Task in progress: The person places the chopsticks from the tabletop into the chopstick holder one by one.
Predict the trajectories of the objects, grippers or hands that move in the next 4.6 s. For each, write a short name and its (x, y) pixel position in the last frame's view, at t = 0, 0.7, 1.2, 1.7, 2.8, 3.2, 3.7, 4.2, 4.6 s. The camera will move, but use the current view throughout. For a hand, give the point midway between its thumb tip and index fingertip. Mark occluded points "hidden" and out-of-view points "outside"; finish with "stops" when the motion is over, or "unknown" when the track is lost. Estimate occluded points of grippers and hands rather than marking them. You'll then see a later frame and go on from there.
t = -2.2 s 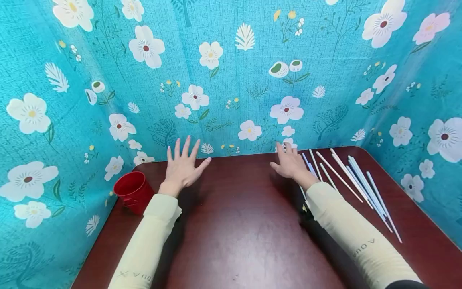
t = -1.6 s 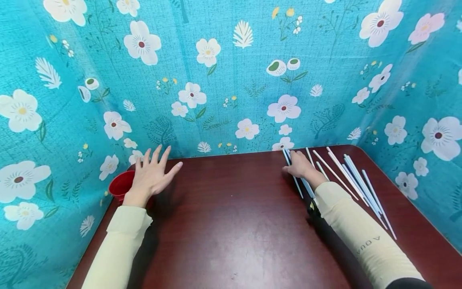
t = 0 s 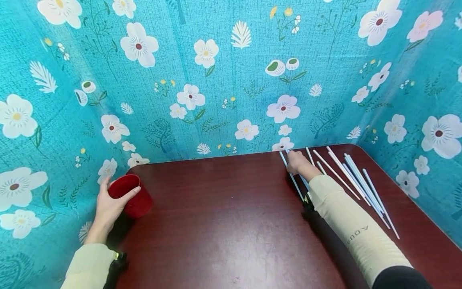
red plastic chopstick holder cup: (131, 195) (131, 195) (135, 194) (146, 192) (164, 187) (177, 185) (191, 184) (208, 185) (219, 185)
pale mint-blue chopstick: (292, 176) (291, 181) (292, 182) (289, 180) (289, 169) (287, 163) (285, 158) (280, 155) (273, 151)
left hand: (126, 183) (127, 184) (132, 183) (144, 183) (165, 178) (177, 177) (193, 176) (212, 176) (223, 177)
right hand: (294, 167) (294, 171) (294, 172) (292, 172) (292, 158) (291, 153) (290, 149) (285, 145) (277, 141)

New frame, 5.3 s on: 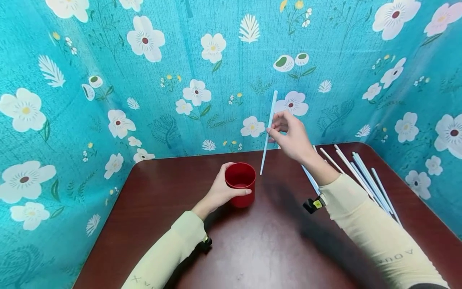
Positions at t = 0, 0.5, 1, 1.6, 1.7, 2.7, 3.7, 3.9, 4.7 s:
red plastic chopstick holder cup: (240, 184) (247, 185) (252, 186) stops
pale mint-blue chopstick: (269, 132) (259, 135) (255, 146) (253, 155) (253, 157) (253, 163) stops
left hand: (246, 177) (253, 178) (257, 178) stops
right hand: (273, 125) (263, 127) (258, 138) (256, 150) (256, 151) (256, 161) (273, 143) (282, 142) (296, 154)

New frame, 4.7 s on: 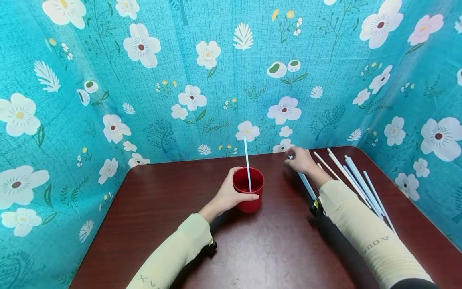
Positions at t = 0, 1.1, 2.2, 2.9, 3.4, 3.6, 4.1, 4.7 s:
lavender chopstick: (303, 181) (303, 181) (293, 176) (292, 179) stops
right hand: (290, 157) (298, 168) (294, 169) (297, 171) (297, 173) (297, 173) (297, 177) (297, 177)

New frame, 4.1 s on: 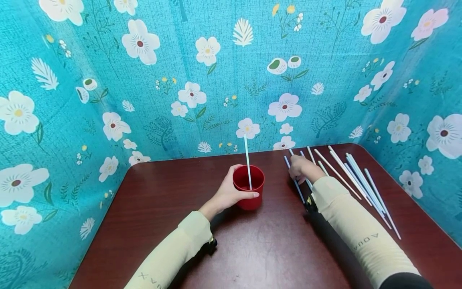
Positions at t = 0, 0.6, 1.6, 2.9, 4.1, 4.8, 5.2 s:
lavender chopstick: (295, 181) (294, 180) (286, 175) (270, 137) (259, 152) (254, 161) (253, 164)
right hand: (298, 175) (297, 175) (289, 169) (274, 132) (263, 146) (258, 159) (256, 164)

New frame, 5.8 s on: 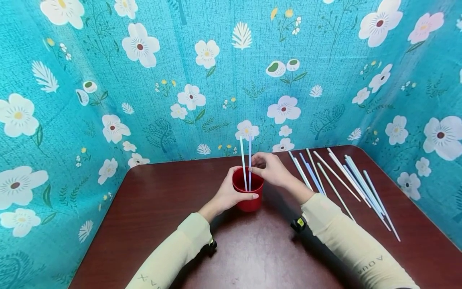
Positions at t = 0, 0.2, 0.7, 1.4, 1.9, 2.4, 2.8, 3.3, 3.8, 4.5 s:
light blue chopstick: (302, 175) (302, 175) (302, 175) (302, 175) (302, 175) (302, 175) (297, 177) (296, 179) (295, 181) (296, 183)
right hand: (254, 166) (255, 162) (271, 154) (290, 157) (299, 163) (299, 166) (300, 169) (298, 171) (299, 174) (298, 176)

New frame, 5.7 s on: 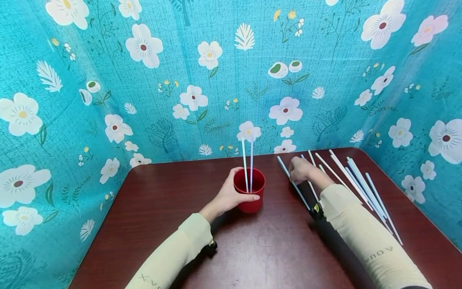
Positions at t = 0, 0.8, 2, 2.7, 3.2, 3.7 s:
light blue chopstick: (294, 183) (290, 174) (277, 137) (268, 137) (261, 155) (255, 162)
right hand: (296, 178) (292, 164) (282, 131) (273, 131) (265, 149) (259, 158)

